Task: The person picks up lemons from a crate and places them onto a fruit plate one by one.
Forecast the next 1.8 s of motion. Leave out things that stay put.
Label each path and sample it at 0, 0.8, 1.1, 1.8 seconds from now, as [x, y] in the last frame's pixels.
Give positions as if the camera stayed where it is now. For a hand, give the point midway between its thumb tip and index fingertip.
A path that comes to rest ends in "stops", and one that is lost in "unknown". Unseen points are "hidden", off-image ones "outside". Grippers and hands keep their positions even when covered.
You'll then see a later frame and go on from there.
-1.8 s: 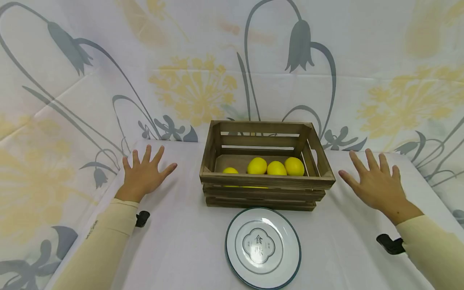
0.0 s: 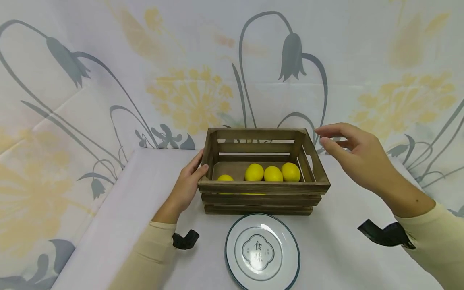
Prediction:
right hand: [318, 137] [295, 124] [286, 120] [273, 119]

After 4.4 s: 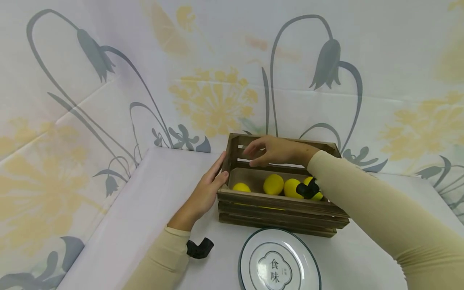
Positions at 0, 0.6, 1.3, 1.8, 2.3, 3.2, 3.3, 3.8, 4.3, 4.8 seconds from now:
yellow lemon: [241, 190] [241, 190] [241, 190] [241, 190] [240, 190] [241, 186] [242, 184] [244, 176] [249, 166] [254, 160]
right hand: [248, 160] [245, 170] [241, 183] [241, 188] [240, 190] [240, 188] [240, 186] [242, 175] [248, 165] [253, 158]

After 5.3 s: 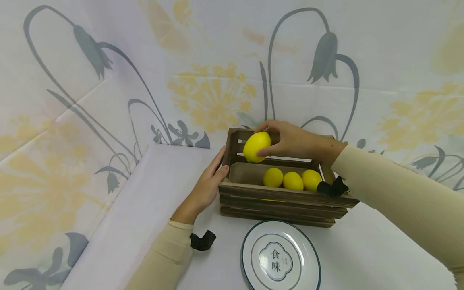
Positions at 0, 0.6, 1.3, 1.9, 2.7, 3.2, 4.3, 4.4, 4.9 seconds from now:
yellow lemon: [257, 147] [267, 148] [277, 163] [284, 175] [295, 200] [290, 226] [281, 236] stops
right hand: [257, 145] [268, 144] [278, 160] [288, 171] [296, 196] [290, 221] [279, 233] stops

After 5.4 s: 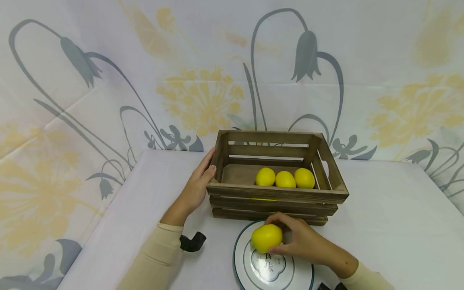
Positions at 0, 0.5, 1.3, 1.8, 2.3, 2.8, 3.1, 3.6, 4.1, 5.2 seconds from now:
right hand: [268, 236] [266, 234] [272, 231] [287, 224] [304, 214] [306, 198] [301, 180] [293, 157] [288, 145] [269, 141]

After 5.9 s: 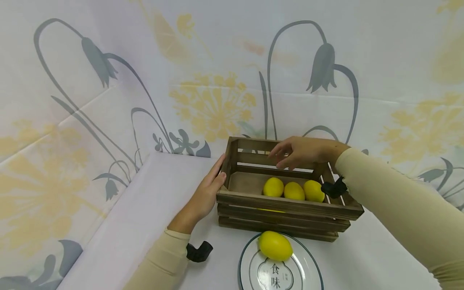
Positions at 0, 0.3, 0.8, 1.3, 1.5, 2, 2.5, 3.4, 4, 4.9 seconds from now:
yellow lemon: [273, 188] [273, 188] [273, 188] [274, 187] [272, 187] [269, 189] [269, 189] [267, 176] [269, 166] [276, 156]
right hand: [274, 164] [273, 169] [270, 175] [270, 182] [270, 183] [269, 186] [267, 189] [268, 177] [270, 166] [278, 155]

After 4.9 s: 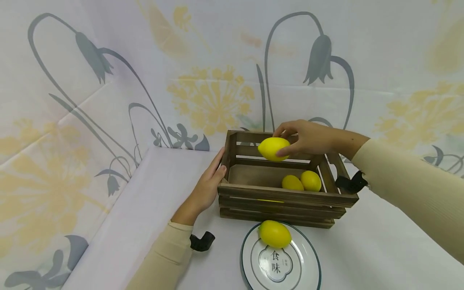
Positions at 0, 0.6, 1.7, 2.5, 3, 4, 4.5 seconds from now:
yellow lemon: [274, 149] [279, 148] [293, 148] [302, 161] [301, 172] [297, 199] [294, 213]
right hand: [276, 148] [280, 147] [295, 148] [304, 161] [305, 172] [301, 200] [298, 213]

